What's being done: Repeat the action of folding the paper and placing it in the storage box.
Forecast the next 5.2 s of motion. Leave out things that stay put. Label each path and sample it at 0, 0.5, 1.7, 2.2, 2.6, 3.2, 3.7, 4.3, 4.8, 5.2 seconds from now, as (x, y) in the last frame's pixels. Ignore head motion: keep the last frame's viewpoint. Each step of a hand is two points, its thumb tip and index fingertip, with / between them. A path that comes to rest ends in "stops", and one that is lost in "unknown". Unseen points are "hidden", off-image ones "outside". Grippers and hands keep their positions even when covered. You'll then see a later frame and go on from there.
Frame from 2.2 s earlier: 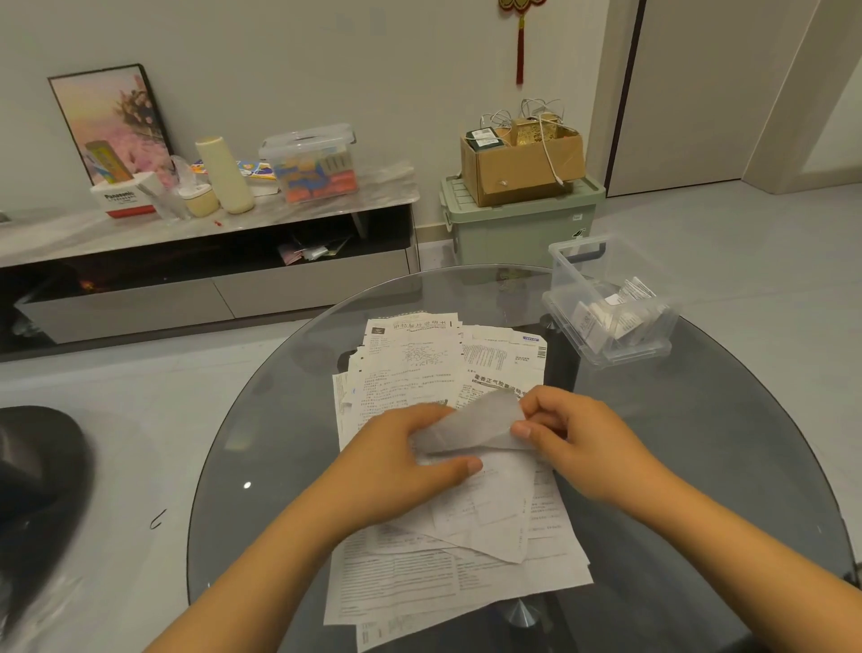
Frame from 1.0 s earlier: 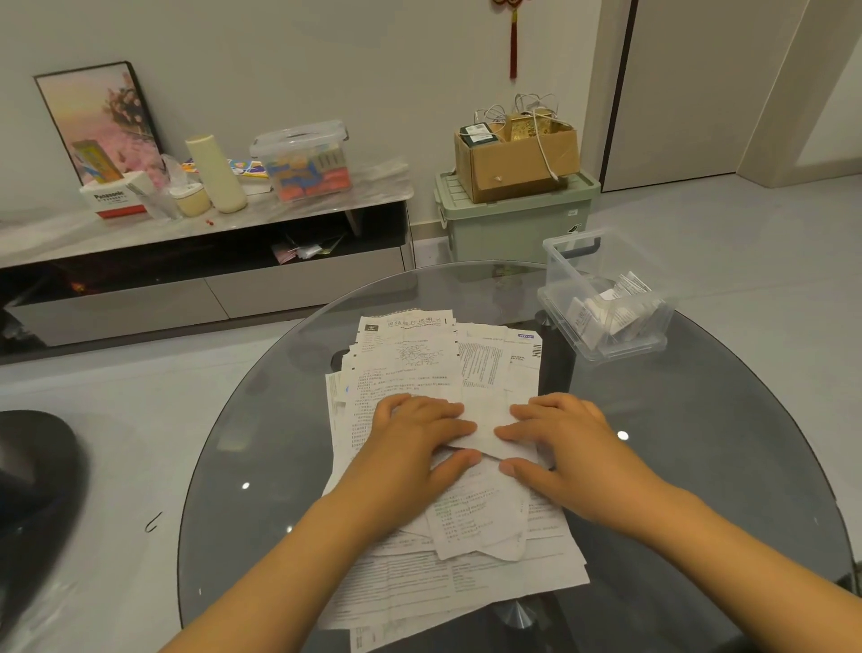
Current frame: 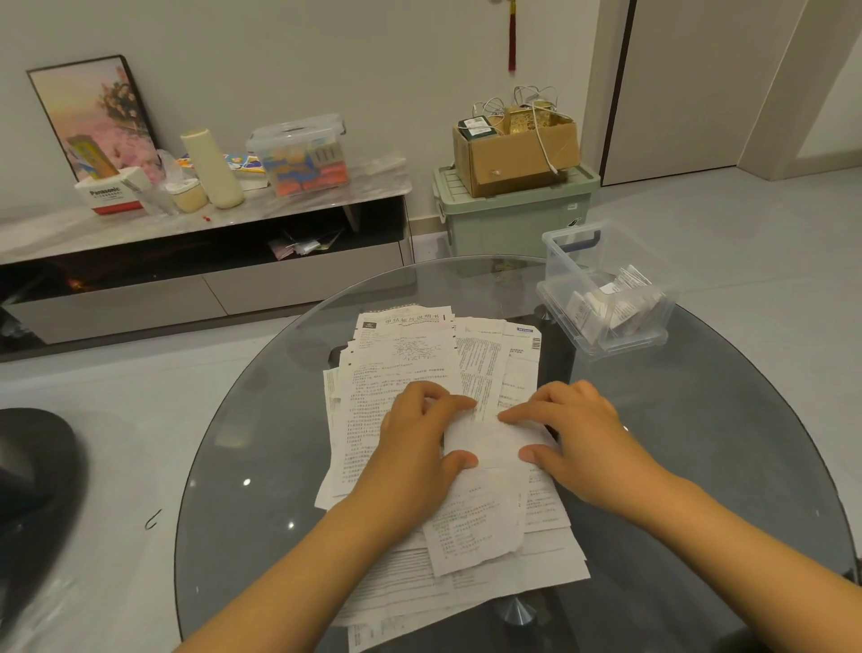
white paper slip: (493, 442) (522, 477) (506, 446) (507, 462) (515, 432) (566, 346) (621, 258) (610, 298) (612, 304) hidden
left hand: (477, 448)/(478, 393) (514, 477)/(518, 454) (499, 454)/(508, 411) (517, 463)/(514, 433) (505, 421)/(515, 417) (559, 326)/(566, 324) (615, 235)/(623, 243) (595, 282)/(604, 287) (603, 288)/(611, 291) (589, 271)/(597, 267)
right hand: (508, 436)/(490, 394) (534, 487)/(524, 456) (514, 451)/(514, 417) (513, 454)/(501, 423) (526, 423)/(514, 418) (582, 343)/(583, 342) (632, 249)/(631, 265) (609, 265)/(626, 281) (626, 259)/(624, 278) (627, 265)/(606, 260)

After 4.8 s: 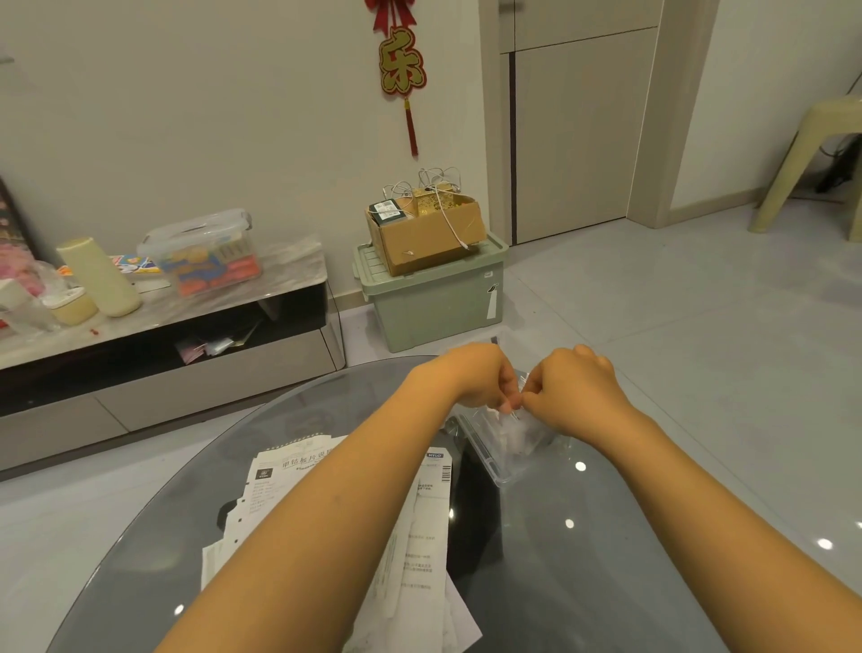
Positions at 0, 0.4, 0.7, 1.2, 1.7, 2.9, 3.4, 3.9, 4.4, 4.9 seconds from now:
long receipt with green leaf logo: outside outside outside outside outside outside outside outside (375, 644) (374, 649)
left hand: (505, 405)/(514, 404) (478, 410)/(488, 401) (410, 551)/(420, 532) outside outside/(378, 643) outside/(370, 568) outside/(390, 622) (365, 639)/(371, 634) (359, 642)/(370, 596) (368, 637)/(376, 623)
right hand: (520, 376)/(524, 392) (514, 402)/(495, 395) (444, 520)/(424, 507) (404, 641)/(386, 631) outside outside/(369, 568) outside/(372, 621) (391, 637)/(388, 631) (396, 621)/(376, 591) (375, 652)/(379, 644)

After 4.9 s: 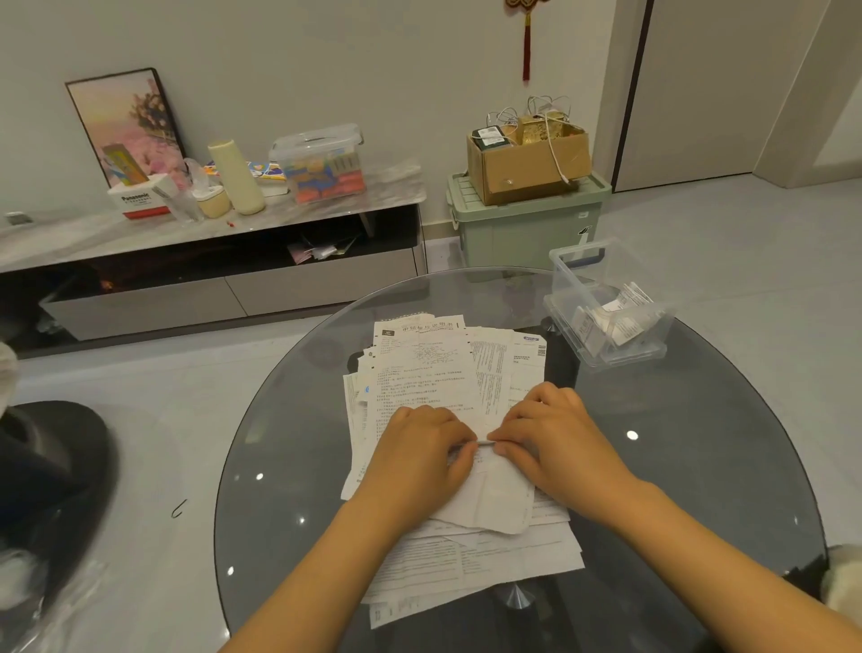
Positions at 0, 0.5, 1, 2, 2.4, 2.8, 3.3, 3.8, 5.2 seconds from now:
long receipt with green leaf logo: (486, 442) (537, 399) (626, 269) (615, 317) (614, 313) (614, 315) hidden hidden hidden
printed instruction leaflet with black heading: (422, 384) (422, 384) (422, 384) (422, 384) (422, 384) (422, 384) (422, 384) (422, 384) (465, 425)
left hand: (481, 435)/(483, 433) (514, 378)/(526, 375) (604, 261)/(614, 263) (601, 313)/(605, 301) (596, 303)/(605, 300) (601, 301)/(612, 294) (570, 304)/(585, 303) (481, 453)/(485, 411) (463, 444)/(447, 446)
right hand: (488, 443)/(484, 446) (544, 384)/(534, 385) (634, 271)/(626, 277) (613, 286)/(631, 292) (628, 293)/(629, 309) (623, 285)/(625, 306) (590, 291)/(565, 303) (510, 418)/(487, 409) (512, 414)/(516, 397)

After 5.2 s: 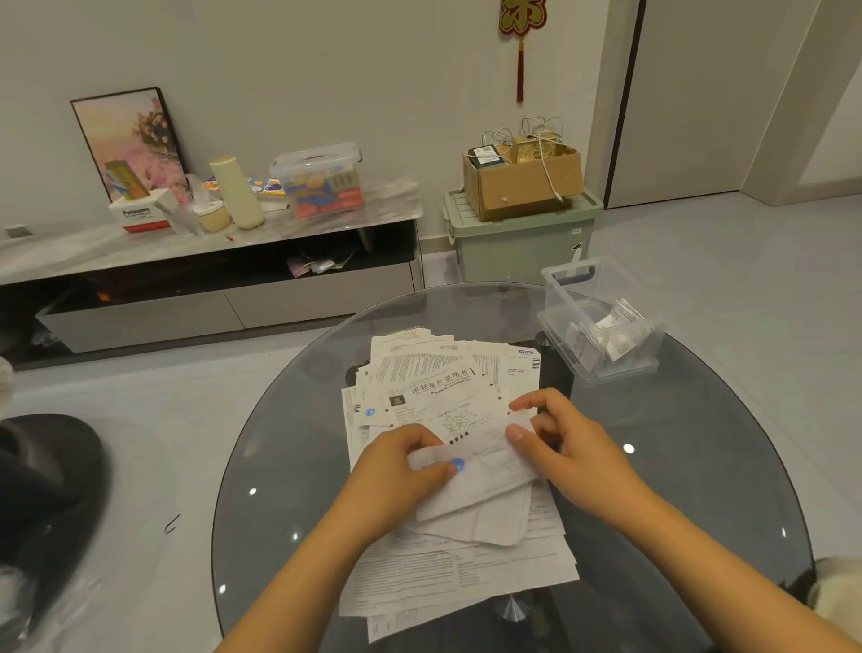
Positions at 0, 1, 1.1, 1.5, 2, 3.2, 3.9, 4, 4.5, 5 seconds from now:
printed instruction leaflet with black heading: (461, 438) (479, 434) (480, 436) (479, 426) (495, 451) (501, 478) (488, 441) (483, 438) (483, 452) (482, 449)
left hand: (459, 456)/(444, 458) (475, 479)/(464, 419) (475, 480)/(469, 425) (482, 458)/(480, 451) (474, 452)/(462, 397) (524, 519)/(507, 449) (487, 455)/(493, 424) (483, 459)/(478, 402) (479, 459)/(483, 413) (489, 462)/(484, 481)
right hand: (507, 427)/(510, 410) (499, 472)/(499, 406) (503, 475)/(499, 410) (507, 449)/(491, 439) (515, 444)/(506, 402) (535, 494)/(524, 478) (513, 453)/(502, 413) (510, 459)/(502, 411) (517, 457)/(498, 438) (498, 458)/(487, 442)

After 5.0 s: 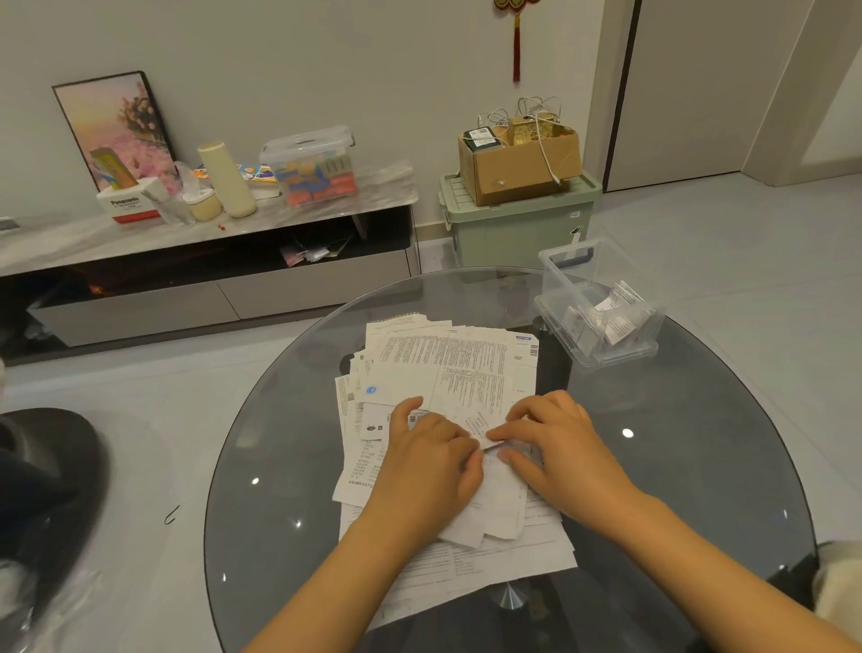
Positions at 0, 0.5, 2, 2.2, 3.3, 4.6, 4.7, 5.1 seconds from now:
printed instruction leaflet with black heading: (480, 436) (485, 439) (560, 343) (596, 293) (602, 316) hidden hidden hidden
short receipt with green leaf logo: (470, 517) (470, 517) (470, 517) (470, 517) (470, 517) (484, 498) (488, 504) (486, 494)
left hand: (485, 450)/(480, 469) (477, 444)/(484, 414) (544, 318)/(553, 321) (583, 273)/(591, 277) (594, 312)/(595, 305) (482, 525)/(498, 467) (484, 555)/(497, 463) (484, 533)/(503, 470)
right hand: (495, 445)/(484, 430) (490, 434)/(479, 411) (571, 326)/(566, 329) (603, 285)/(604, 292) (617, 292)/(619, 295) (504, 478)/(490, 438) (501, 479)/(487, 426) (495, 518)/(476, 477)

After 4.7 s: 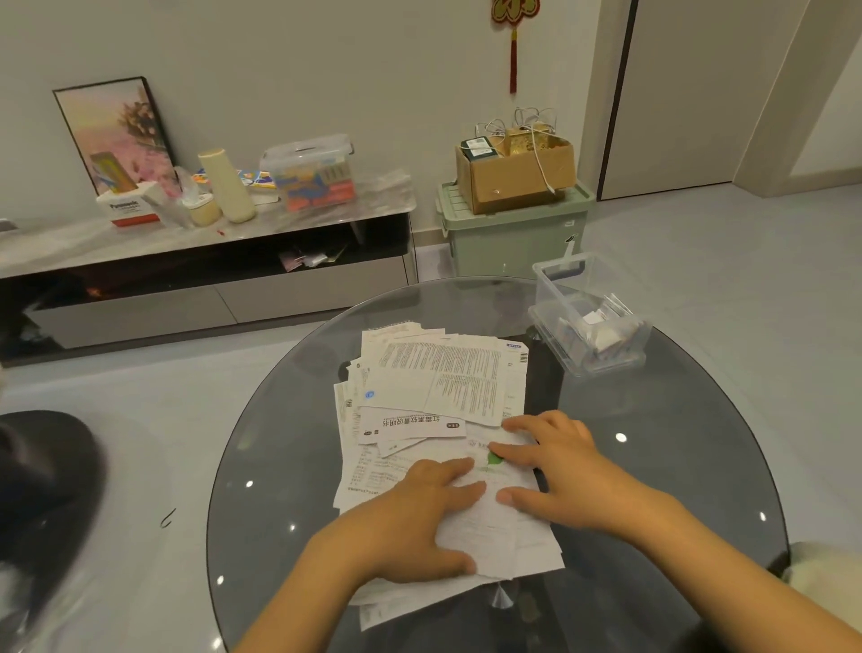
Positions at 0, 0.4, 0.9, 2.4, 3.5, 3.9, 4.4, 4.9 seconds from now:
short receipt with green leaf logo: (482, 509) (481, 499) (489, 474) (490, 458) (532, 393) (585, 313) (570, 343) (571, 356)
left hand: (476, 558)/(490, 470) (477, 537)/(496, 476) (483, 473)/(470, 485) (480, 456)/(483, 427) (535, 354)/(541, 354) (590, 272)/(601, 273) (575, 298)/(586, 305) (578, 318)/(578, 314)
right hand: (493, 486)/(481, 434) (487, 523)/(470, 484) (496, 471)/(505, 471) (500, 453)/(489, 426) (564, 365)/(559, 373) (636, 278)/(629, 284) (615, 301)/(624, 300) (596, 312)/(600, 303)

